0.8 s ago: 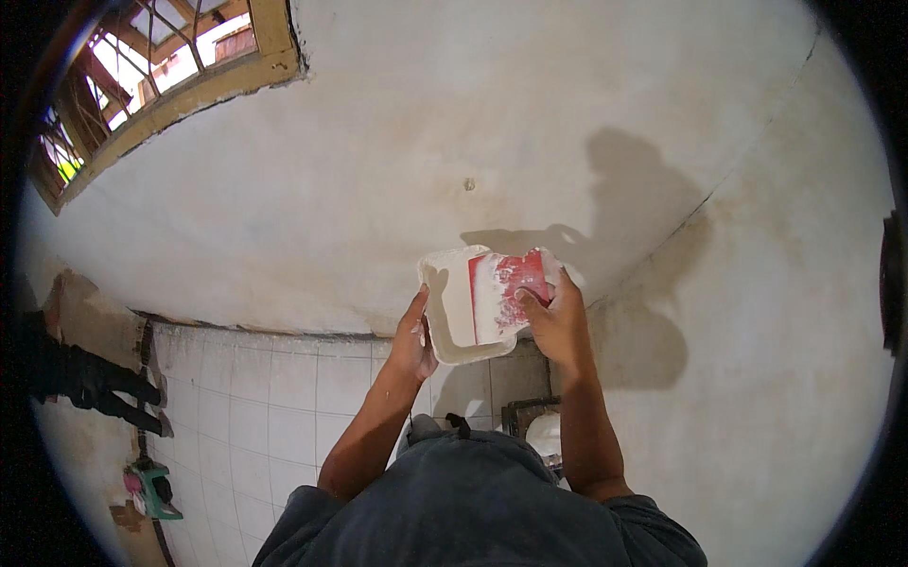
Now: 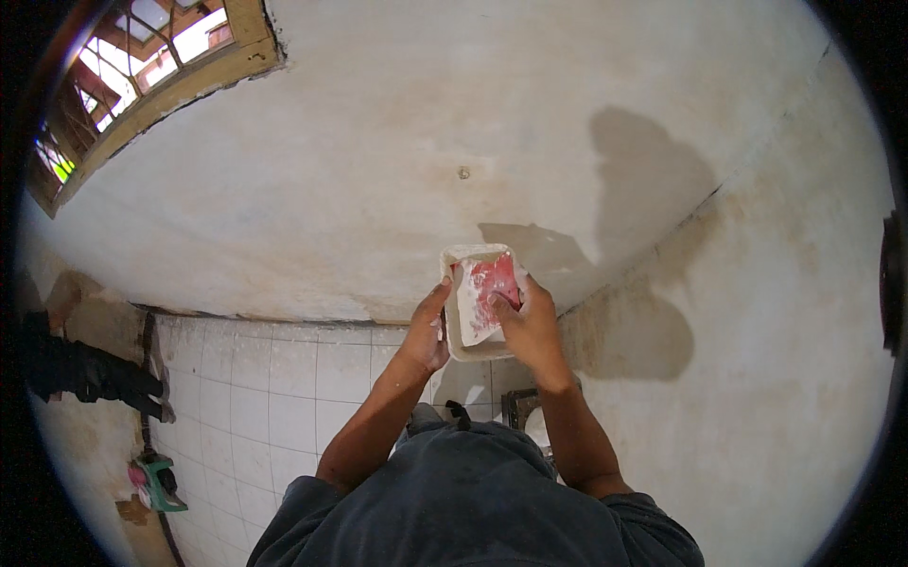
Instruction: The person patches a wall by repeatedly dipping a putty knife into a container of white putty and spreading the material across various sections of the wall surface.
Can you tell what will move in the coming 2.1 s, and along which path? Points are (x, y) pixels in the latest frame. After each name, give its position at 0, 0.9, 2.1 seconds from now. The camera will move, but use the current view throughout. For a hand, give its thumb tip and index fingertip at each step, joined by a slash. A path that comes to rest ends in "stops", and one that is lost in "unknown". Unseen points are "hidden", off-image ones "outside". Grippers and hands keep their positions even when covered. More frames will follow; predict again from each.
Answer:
white rectangular putty container: (477, 302) (447, 306) (424, 304)
red plastic putty scraper: (488, 295) (493, 282) (802, 61)
left hand: (445, 280)/(470, 276) (416, 281)/(444, 274) (385, 286)/(418, 274)
right hand: (497, 299)/(504, 274) (520, 290)/(526, 269) (811, 57)/(825, 68)

